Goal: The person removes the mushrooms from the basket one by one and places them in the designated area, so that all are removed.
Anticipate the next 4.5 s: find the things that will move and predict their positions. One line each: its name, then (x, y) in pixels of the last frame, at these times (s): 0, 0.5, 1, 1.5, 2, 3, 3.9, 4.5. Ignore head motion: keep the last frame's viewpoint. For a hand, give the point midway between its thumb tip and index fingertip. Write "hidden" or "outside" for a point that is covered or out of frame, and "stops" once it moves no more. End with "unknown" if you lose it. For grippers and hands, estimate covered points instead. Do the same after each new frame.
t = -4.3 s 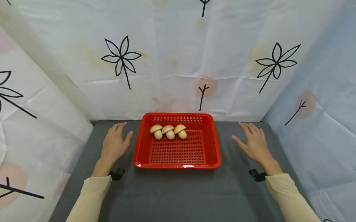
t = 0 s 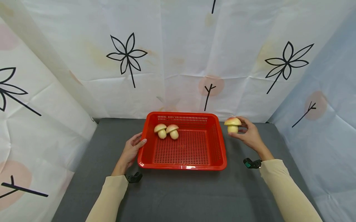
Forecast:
cream toy mushroom with reddish cap: (233, 125) (238, 140) stops
right hand: (233, 126) (238, 140) (238, 142) (238, 139) (234, 127) (180, 129) (171, 134) (173, 133)

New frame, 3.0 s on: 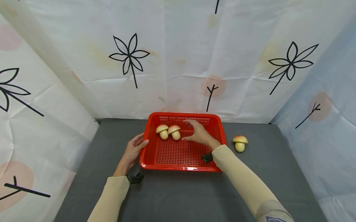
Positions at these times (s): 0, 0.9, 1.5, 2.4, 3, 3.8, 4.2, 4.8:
cream toy mushroom with reddish cap: (175, 131) (174, 134) (177, 132) (215, 128) (250, 134) (255, 144) stops
right hand: (182, 130) (172, 134) (174, 133) (214, 129) (250, 134) (256, 145) stops

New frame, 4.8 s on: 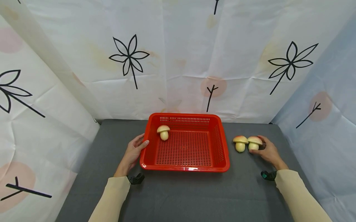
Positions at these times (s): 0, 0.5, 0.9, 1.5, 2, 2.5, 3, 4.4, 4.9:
cream toy mushroom with reddish cap: (164, 132) (164, 132) (164, 132) (164, 132) (164, 132) (164, 132) (164, 132) (170, 134) (187, 133)
right hand: (255, 144) (256, 140) (247, 133) (214, 126) (186, 130) (168, 132) (162, 132) (168, 135) (185, 135)

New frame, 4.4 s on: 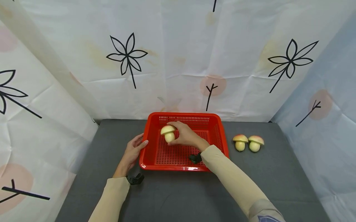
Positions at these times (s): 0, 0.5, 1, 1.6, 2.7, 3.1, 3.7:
cream toy mushroom with reddish cap: (169, 133) (186, 133) (211, 130) (255, 130) (270, 144) stops
right hand: (167, 134) (184, 135) (211, 131) (256, 131) (270, 145) stops

